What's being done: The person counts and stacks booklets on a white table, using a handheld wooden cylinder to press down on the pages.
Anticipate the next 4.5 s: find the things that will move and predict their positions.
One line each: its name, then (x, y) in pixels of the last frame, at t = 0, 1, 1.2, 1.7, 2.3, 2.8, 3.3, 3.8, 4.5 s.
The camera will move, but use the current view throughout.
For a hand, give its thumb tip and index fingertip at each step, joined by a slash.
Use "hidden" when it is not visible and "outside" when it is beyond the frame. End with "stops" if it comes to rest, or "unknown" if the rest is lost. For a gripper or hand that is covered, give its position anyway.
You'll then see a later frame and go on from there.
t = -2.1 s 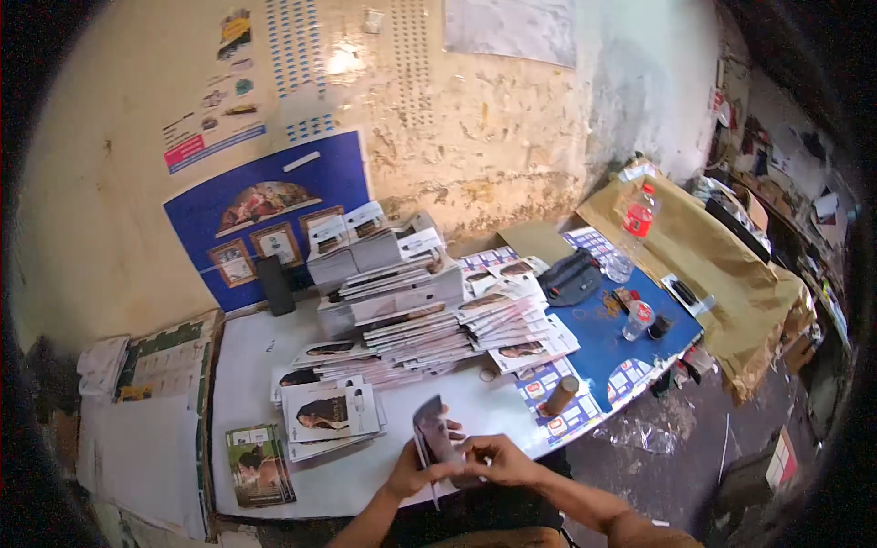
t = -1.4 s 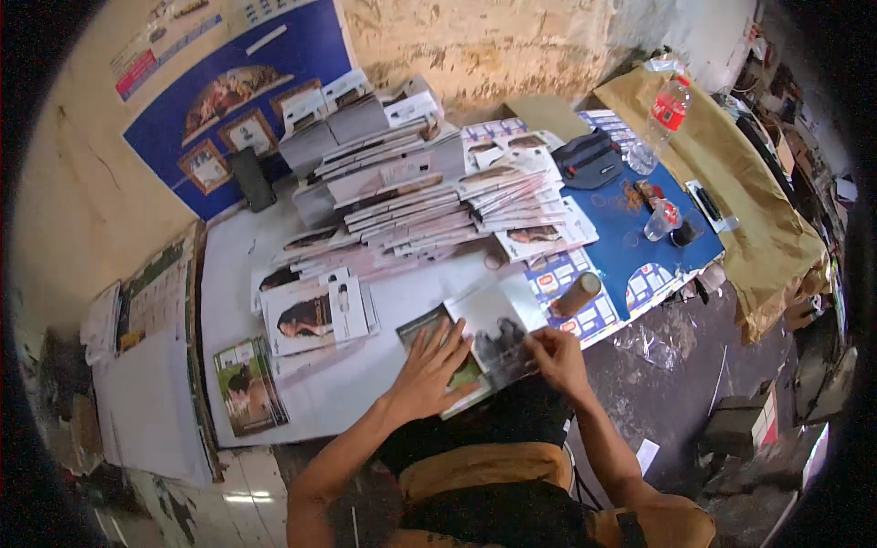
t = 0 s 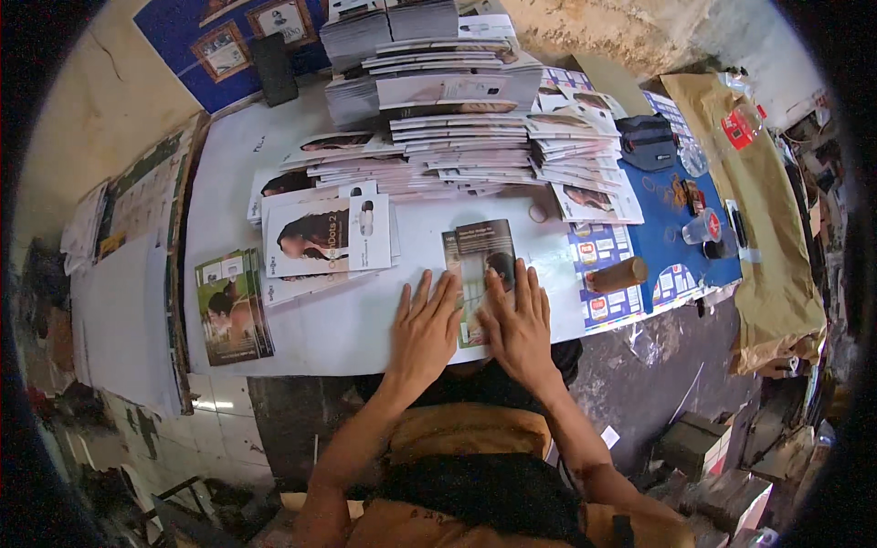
folded printed booklet: (480, 274) (478, 274) (477, 275) (486, 285) (477, 280) (482, 279) (436, 320) (432, 332) (436, 336)
wooden cylinder: (617, 275) (617, 275) (617, 275) (617, 275) (497, 307) (512, 317) (624, 256) (602, 257) (605, 260)
left hand: (458, 310)/(452, 273) (461, 311)/(455, 279) (462, 315)/(459, 281) (461, 313)/(459, 281) (457, 316)/(456, 284) (460, 314)/(461, 279) (448, 340)/(454, 291) (455, 342)/(456, 287) (405, 341)/(398, 328)
right hand: (486, 309)/(493, 268) (477, 312)/(484, 272) (476, 312)/(483, 272) (528, 310)/(568, 268) (522, 318)/(500, 285) (535, 321)/(515, 290) (621, 256)/(631, 240) (602, 250)/(608, 236) (605, 253)/(612, 237)

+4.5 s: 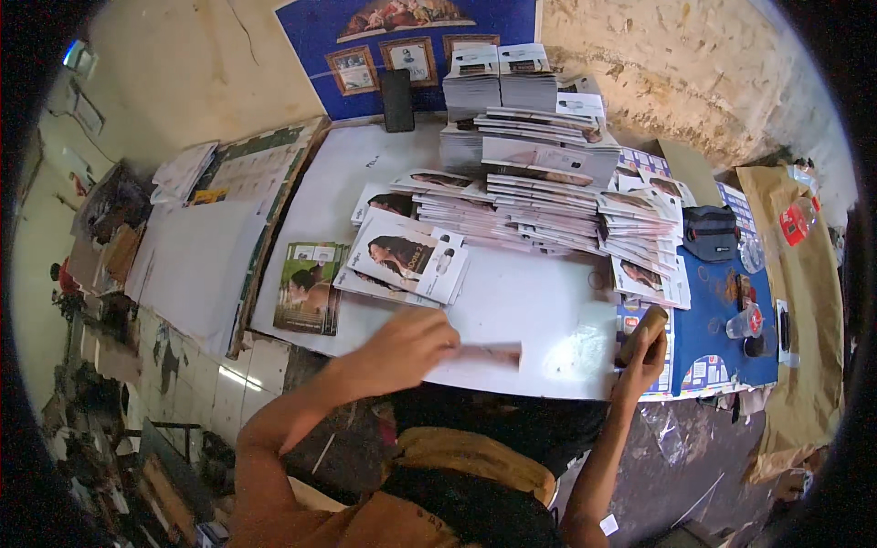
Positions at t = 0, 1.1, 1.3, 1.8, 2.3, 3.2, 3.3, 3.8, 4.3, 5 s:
folded printed booklet: (480, 356) (407, 258) stops
folded printed booklet: (306, 286) (306, 286) (292, 288) (335, 313) (565, 351) (484, 371) (488, 367) (495, 370) (559, 342) (547, 334)
left hand: (453, 354)/(450, 342) (340, 270)/(315, 249) (300, 291)/(268, 281) (317, 318)/(310, 290) (500, 350)/(513, 317) (505, 421)/(510, 331) (499, 402)/(497, 320) (487, 391)/(502, 350) (488, 406)/(544, 362) (546, 366)/(556, 324)
right hand: (646, 329)/(656, 317) (648, 337)/(687, 340) (653, 342)/(687, 346) (565, 388)/(582, 371) (575, 373)/(608, 346) (495, 415)/(503, 401) (504, 405)/(505, 389) (518, 396)/(524, 402) (590, 358)/(594, 334) (577, 352)/(583, 330)

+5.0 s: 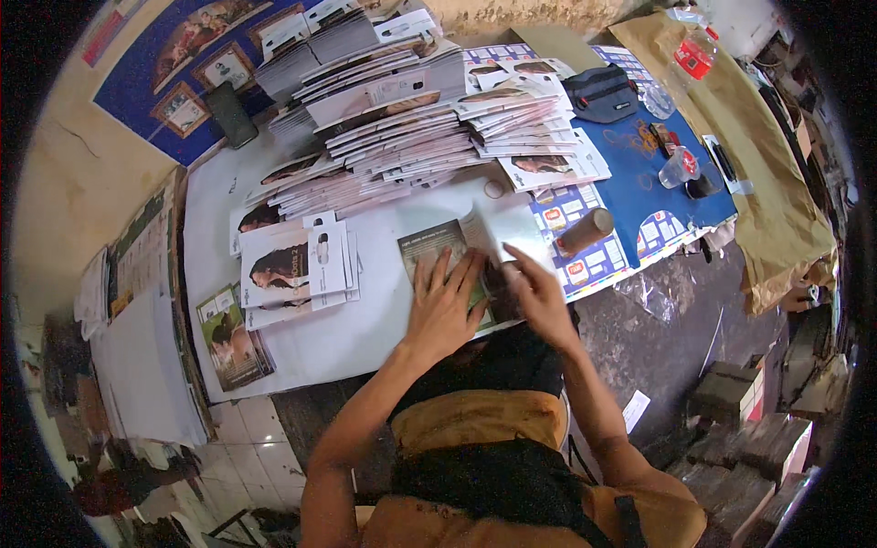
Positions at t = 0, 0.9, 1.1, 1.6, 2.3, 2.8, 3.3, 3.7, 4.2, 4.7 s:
folded printed booklet: (469, 267) (434, 277) (434, 277) (435, 276) (442, 283) (441, 284) (426, 317) (342, 294) (293, 255) (293, 255)
folded printed booklet: (230, 338) (230, 338) (230, 338) (230, 338) (230, 338) (230, 338) (230, 338) (230, 338) (230, 338) (193, 351)
wooden cylinder: (585, 232) (585, 232) (585, 232) (585, 232) (481, 295) (465, 271) (571, 231) (567, 231) (562, 238) (557, 237)
left hand: (486, 298)/(475, 253) (421, 311)/(410, 279) (422, 311)/(410, 278) (427, 312)/(415, 282) (426, 317)/(414, 284) (424, 314)/(412, 282) (435, 332)/(439, 286) (322, 335)/(327, 335) (233, 321)/(197, 328) (190, 363)/(183, 357)
right hand: (509, 270)/(505, 245) (447, 300)/(439, 263) (446, 301)/(440, 263) (447, 303)/(441, 263) (507, 305)/(479, 272) (488, 279)/(455, 255) (565, 233)/(583, 208) (561, 234)/(575, 214) (547, 242)/(573, 212) (619, 273)/(649, 246)

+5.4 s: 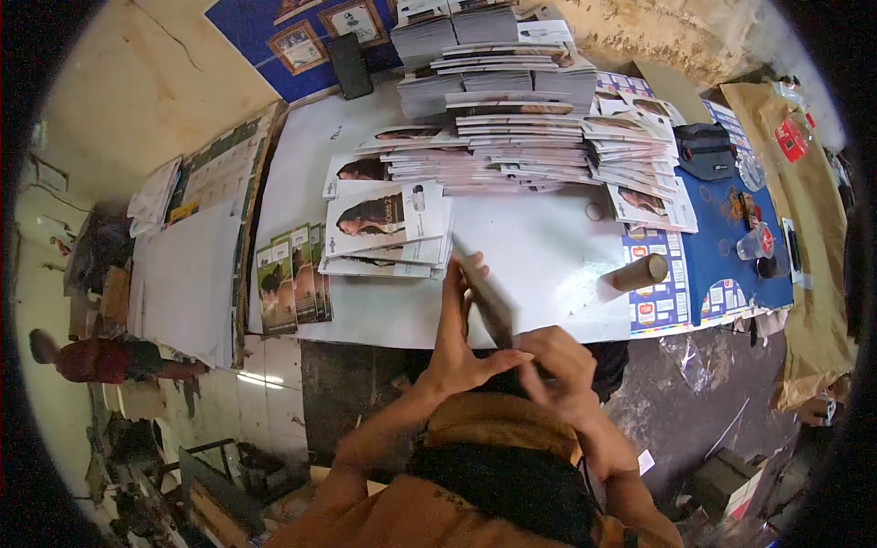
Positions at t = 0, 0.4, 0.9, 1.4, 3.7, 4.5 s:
folded printed booklet: (482, 295) (444, 310) (446, 304) (493, 313) (513, 293) (519, 276)
left hand: (525, 353)/(455, 249) (400, 328)/(453, 252) (418, 319)/(445, 247) (499, 311)/(494, 260) (473, 280)/(495, 276) (486, 358)/(531, 314)
right hand: (521, 355)/(518, 342) (453, 381)/(473, 338) (453, 364)/(480, 324) (485, 347)/(509, 325) (470, 404)/(417, 341) (578, 280)/(564, 257)

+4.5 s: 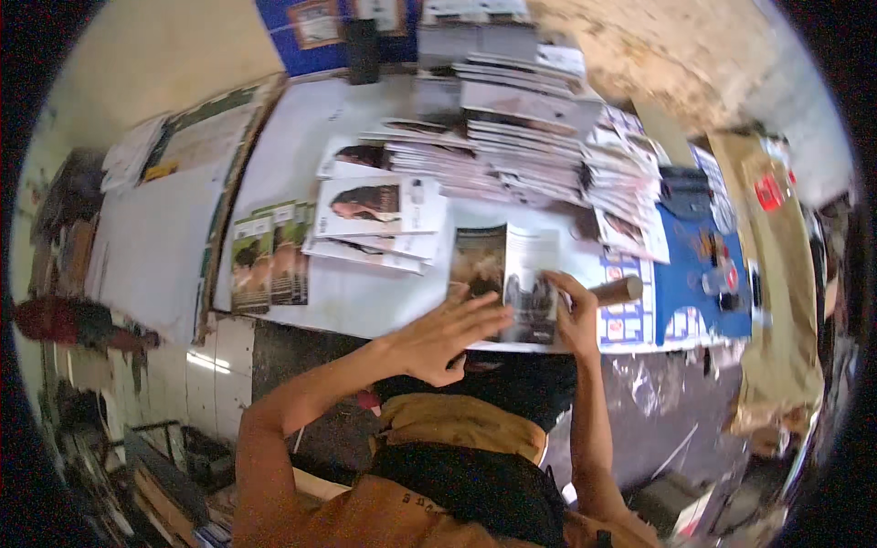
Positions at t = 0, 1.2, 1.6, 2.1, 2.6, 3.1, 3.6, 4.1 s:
folded printed booklet: (504, 284) (489, 277) (486, 274) (487, 271) (487, 275) (491, 265) (465, 257) (486, 278)
left hand: (464, 358)/(517, 320) (458, 294)/(460, 264) (459, 299)/(459, 266) (459, 300)/(462, 272) (458, 299)/(460, 272) (459, 300)/(462, 275) (447, 299)/(453, 277) (456, 306)/(460, 282)
right hand: (559, 295)/(549, 272) (498, 283)/(522, 250) (488, 279)/(513, 250) (485, 277)/(511, 250) (485, 278)/(510, 250) (485, 283)/(514, 254) (469, 283)/(496, 253) (616, 301)/(673, 299)

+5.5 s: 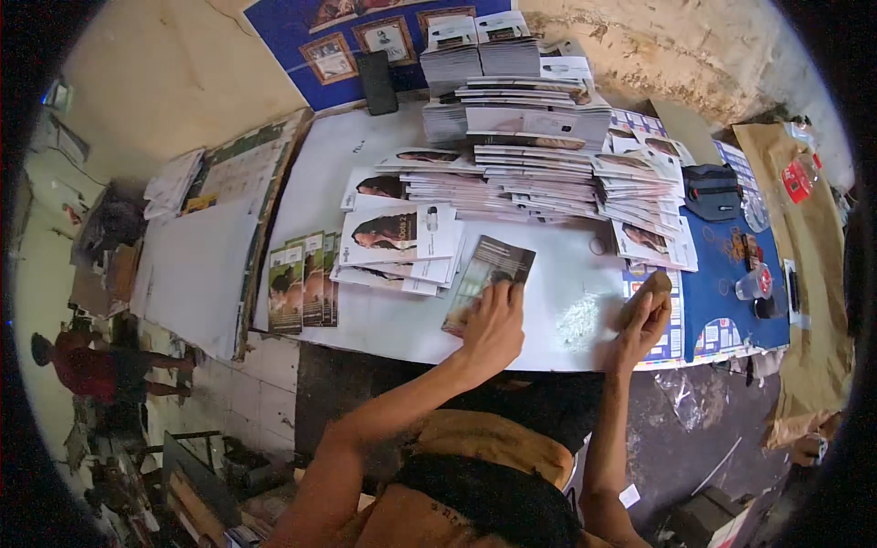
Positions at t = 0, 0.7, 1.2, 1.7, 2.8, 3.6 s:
folded printed booklet: (488, 284) (364, 250) (379, 258) (385, 245) (403, 234) (403, 234)
wooden cylinder: (648, 296) (629, 288) (629, 286) (642, 304) stops
left hand: (511, 322)/(513, 290) (353, 276)/(345, 257) (367, 287)/(356, 275) (364, 277)/(357, 269) (339, 253)/(312, 251) (298, 302)/(267, 300)
right hand: (645, 295)/(656, 284) (621, 294)/(639, 279) (624, 292)/(641, 278) (632, 296)/(656, 289) (641, 302)/(670, 284) (669, 340)/(682, 299)

